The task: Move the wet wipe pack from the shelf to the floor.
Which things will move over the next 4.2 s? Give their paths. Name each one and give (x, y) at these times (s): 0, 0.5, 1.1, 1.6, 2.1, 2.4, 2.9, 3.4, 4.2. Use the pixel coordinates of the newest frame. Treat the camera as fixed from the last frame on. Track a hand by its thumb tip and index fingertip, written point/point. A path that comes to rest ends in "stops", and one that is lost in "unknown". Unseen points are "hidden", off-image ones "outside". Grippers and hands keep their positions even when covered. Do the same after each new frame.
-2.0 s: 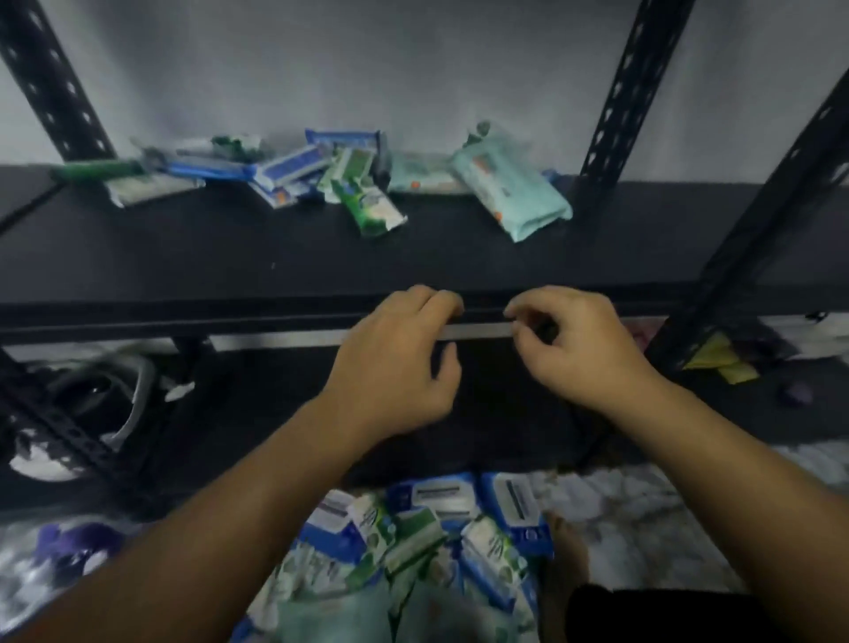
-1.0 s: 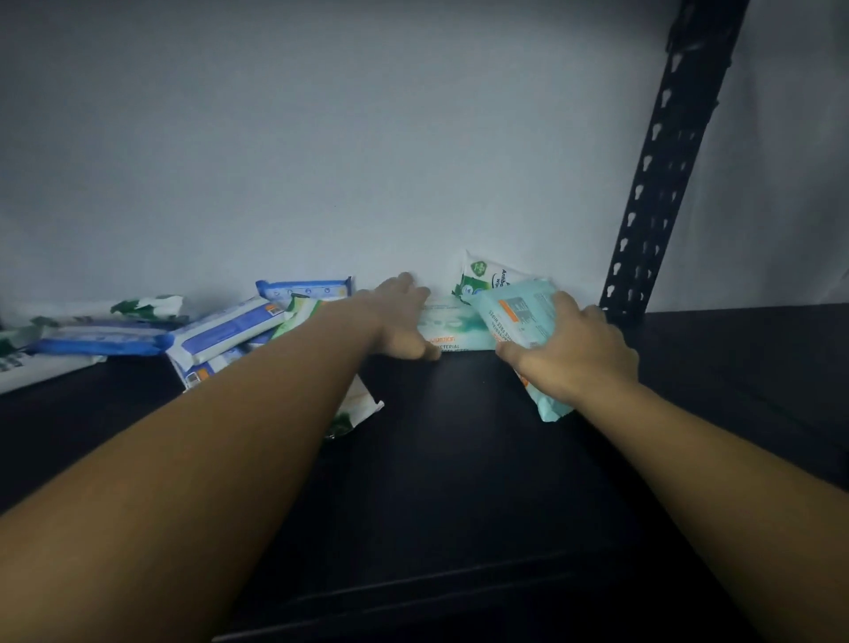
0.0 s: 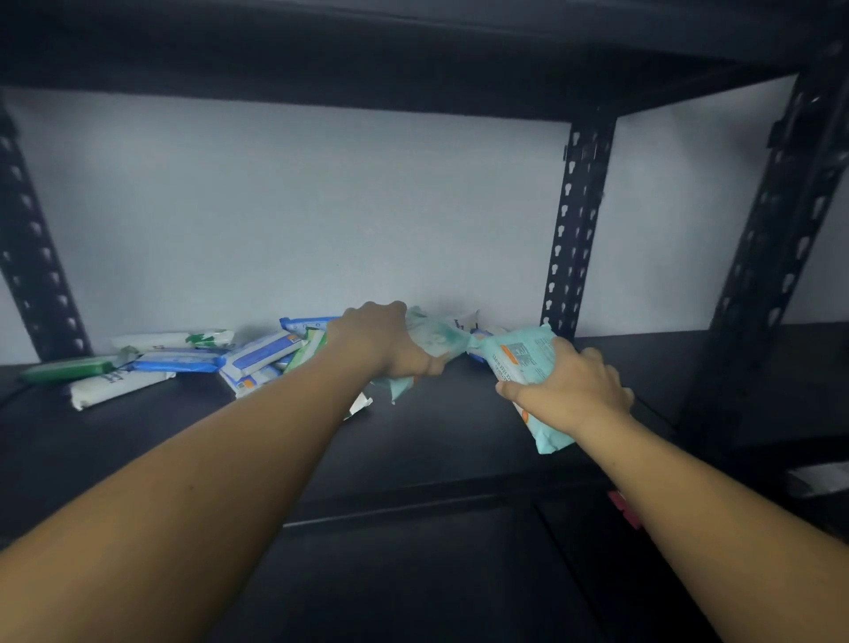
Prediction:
large mint-green wipe pack: (424, 345) (432, 603) outside outside outside stops
large mint-green wipe pack: (533, 382) outside outside outside outside stops
small green-and-white pine wipe pack: (463, 322) (463, 322) (463, 322) (463, 322) (463, 322) (463, 322) (463, 322) (462, 327) (334, 347)
small white-and-blue wipe pack: hidden (493, 367) (493, 367) (493, 367) (493, 367) (493, 367) (488, 350) (503, 340) (437, 350)
small white-and-blue wipe pack: hidden (476, 364) (476, 364) (476, 364) (476, 364) (476, 364) (476, 364) (478, 350) (426, 374)
left hand: (441, 366)/(400, 331) outside/(406, 583) outside outside outside/(371, 609) (411, 500)/(407, 460) (450, 364)/(443, 331) (447, 336)/(443, 319) (352, 362)/(315, 368)
right hand: (495, 382)/(548, 351) outside/(587, 595) outside outside outside/(460, 598) (503, 442)/(493, 417) (491, 359)/(503, 331) (495, 347)/(519, 341) (431, 363)/(448, 352)

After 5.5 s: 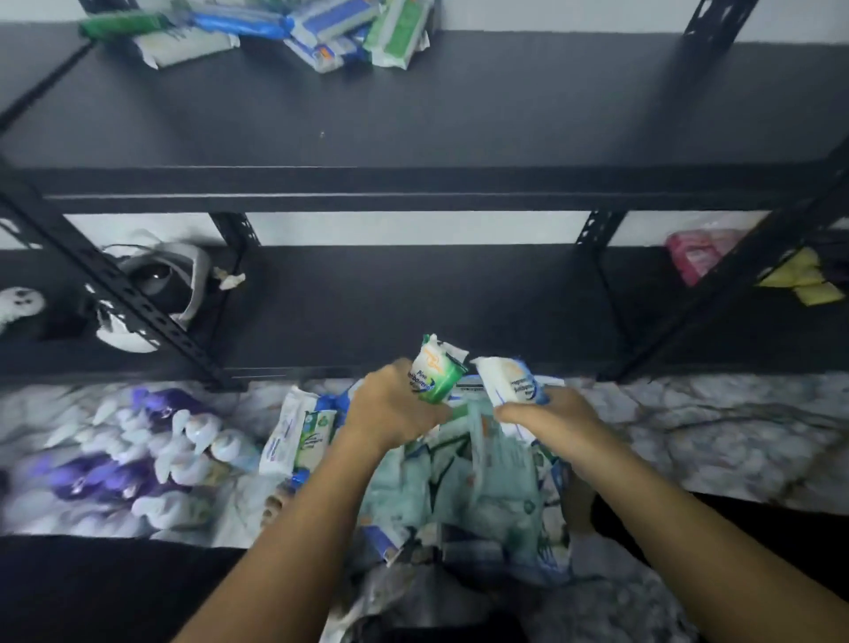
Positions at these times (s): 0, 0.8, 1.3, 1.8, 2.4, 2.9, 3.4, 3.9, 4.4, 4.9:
small green-and-white pine wipe pack: (434, 371) (327, 425) (319, 426) hidden hidden hidden hidden hidden hidden hidden
small green-and-white pine wipe pack: (451, 355) (405, 446) stops
small white-and-blue wipe pack: (511, 384) (429, 414) (421, 419) (429, 442) stops
small white-and-blue wipe pack: (501, 404) hidden hidden (447, 479) stops
small green wipe pack with white stripe: (399, 29) (399, 29) (399, 29) (399, 29) (399, 29) (399, 26) (419, 24) (365, 20) (415, 59) (454, 90)
small blue wipe pack with white stripe: hidden hidden hidden hidden hidden (353, 3) (353, 3) (342, 19) (385, 59) (424, 99)
small blue wipe pack with white stripe: (334, 16) (334, 16) (334, 16) (334, 16) (334, 16) (334, 16) (319, 27) (307, 4) (348, 36) (358, 58)
small blue wipe pack with white stripe: (326, 52) (326, 52) (326, 52) (326, 52) (326, 52) (333, 49) (340, 46) (336, 38) (358, 67) (383, 98)
left hand: (447, 408)/(422, 389) (338, 439)/(311, 423) (335, 441)/(315, 416) (362, 365)/(361, 346) (281, 140)/(288, 128) (342, 44)/(326, 4) (321, 34)/outside (316, 19)/outside (350, 61)/(332, 40) (379, 83)/(329, 61)
right hand: (497, 415)/(506, 419) (424, 429)/(448, 389) (416, 441)/(441, 396) (402, 379)/(416, 356) (380, 102)/(384, 59) (376, 44)/(396, 41) (411, 47)/(422, 19) (356, 40)/(362, 21) (421, 87)/(436, 78) (437, 119)/(478, 110)

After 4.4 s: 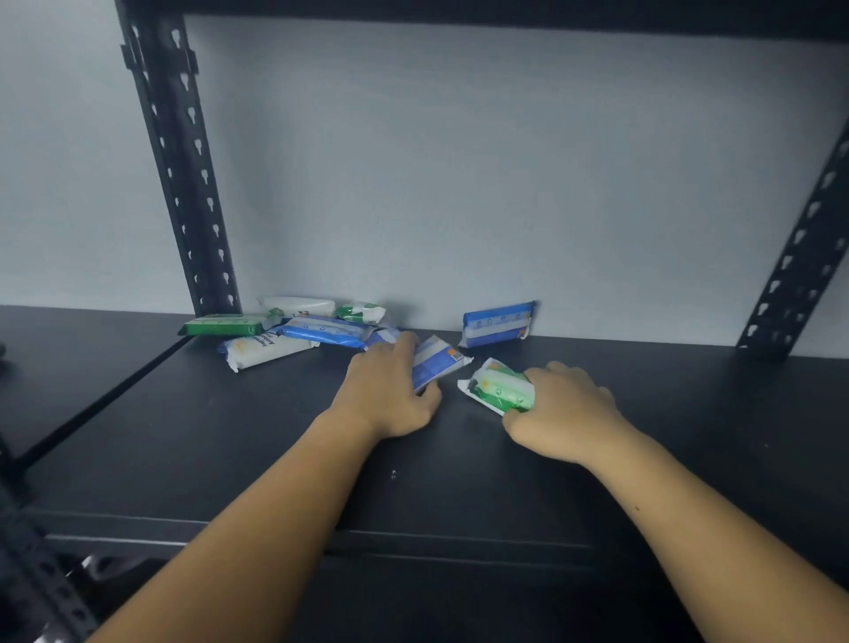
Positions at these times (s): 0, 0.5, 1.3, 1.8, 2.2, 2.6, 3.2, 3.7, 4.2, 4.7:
small green wipe pack with white stripe: (503, 388) (553, 443) outside outside outside outside stops
small blue wipe pack with white stripe: (475, 394) (527, 455) outside outside outside stops
small blue wipe pack with white stripe: (434, 361) (446, 394) outside outside outside outside outside stops
small blue wipe pack with white stripe: (443, 391) (471, 434) outside outside outside stops
small bright-blue wipe pack: (497, 323) (497, 323) (497, 323) (497, 323) (497, 323) (497, 323) (497, 323) (497, 323) (496, 354) (458, 338)
small bright-blue wipe pack: (325, 331) (325, 331) (325, 331) (325, 331) (325, 331) (325, 331) (325, 331) (325, 331) (351, 342) (355, 353)
small white-and-blue wipe pack: (269, 349) (269, 349) (269, 349) (269, 349) (269, 349) (269, 349) (269, 349) (269, 349) (269, 349) (247, 346)
left hand: (434, 381)/(415, 358) (471, 425)/(414, 386) outside outside outside outside outside (327, 497)/(343, 428) (334, 367)/(354, 327) (355, 359)/(338, 353)
right hand: (508, 413)/(520, 399) (539, 470)/(578, 450) outside outside outside outside outside (475, 491)/(453, 438) (528, 376)/(499, 323) (448, 329)/(478, 332)

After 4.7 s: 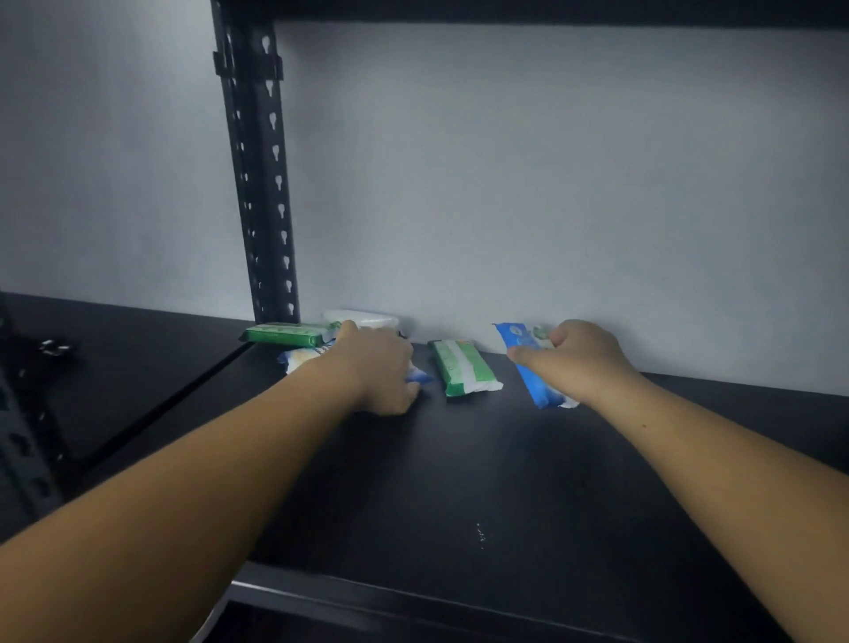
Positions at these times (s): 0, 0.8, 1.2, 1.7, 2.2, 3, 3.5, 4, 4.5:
small bright-blue wipe pack: (535, 365) (448, 347) (455, 377) (561, 524) outside outside outside hidden hidden
small green wipe pack with white stripe: (464, 367) (435, 365) (443, 393) (545, 565) outside hidden hidden hidden hidden
small bright-blue wipe pack: (411, 373) (348, 347) (360, 373) (405, 494) outside outside outside outside outside
small white-and-blue wipe pack: (304, 358) hidden hidden (376, 604) outside outside stops
left hand: (416, 379)/(396, 371) (346, 369)/(320, 342) (345, 405)/(320, 364) (386, 568)/(359, 526) outside outside outside outside outside
right hand: (521, 352)/(558, 359) (433, 373)/(469, 364) (445, 405)/(483, 388) (540, 574)/(596, 571) outside outside outside outside outside

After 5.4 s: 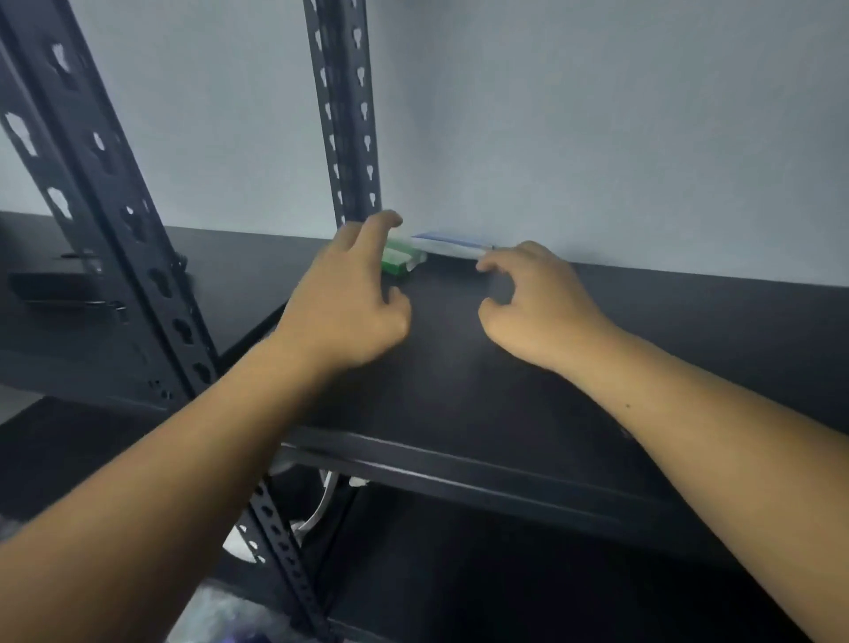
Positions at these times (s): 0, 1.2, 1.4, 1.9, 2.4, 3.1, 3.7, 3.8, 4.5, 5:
small green wipe pack with white stripe: (399, 257) (426, 275) (510, 430) outside outside outside stops
small white wipe pack with blue stripes: (451, 245) (557, 289) (826, 543) outside outside outside stops
left hand: (393, 297)/(395, 225) (447, 299)/(399, 276) (552, 522)/(492, 420) outside outside outside outside outside outside outside
right hand: (487, 298)/(473, 264) (587, 315)/(618, 331) outside outside outside outside outside outside outside outside

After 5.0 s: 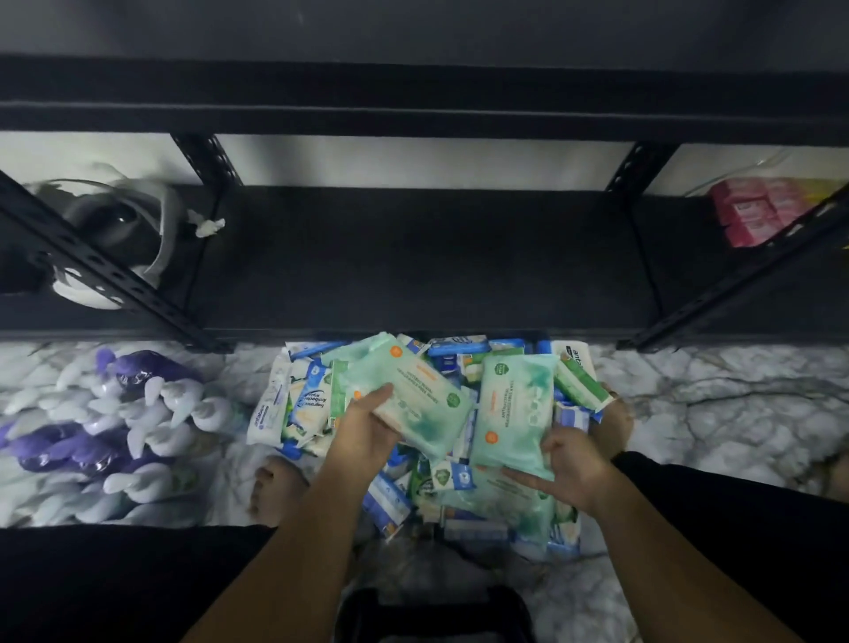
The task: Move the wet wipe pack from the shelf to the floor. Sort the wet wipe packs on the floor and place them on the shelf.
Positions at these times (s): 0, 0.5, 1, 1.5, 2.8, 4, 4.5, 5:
large mint-green wipe pack: (352, 354) (352, 354) (352, 354) (352, 354) (352, 354) (352, 354) (351, 374) (353, 373)
large mint-green wipe pack: (515, 414) (513, 432) (520, 445) (444, 293) (343, 226) stops
large mint-green wipe pack: (411, 395) (428, 407) (422, 409) (341, 299) (257, 226) stops
left hand: (400, 391)/(402, 382) (408, 442)/(433, 368) (412, 439)/(423, 364) (343, 327)/(331, 264) (272, 247)/(271, 223) (352, 437)/(340, 407) (382, 390)/(318, 371) (382, 400)/(323, 357)
right hand: (542, 457)/(520, 430) (542, 468)/(493, 398) (558, 472)/(522, 404) (446, 327)/(466, 265) (325, 243)/(328, 229) (457, 468)/(450, 417) (424, 436)/(427, 398) (487, 418)/(490, 390)

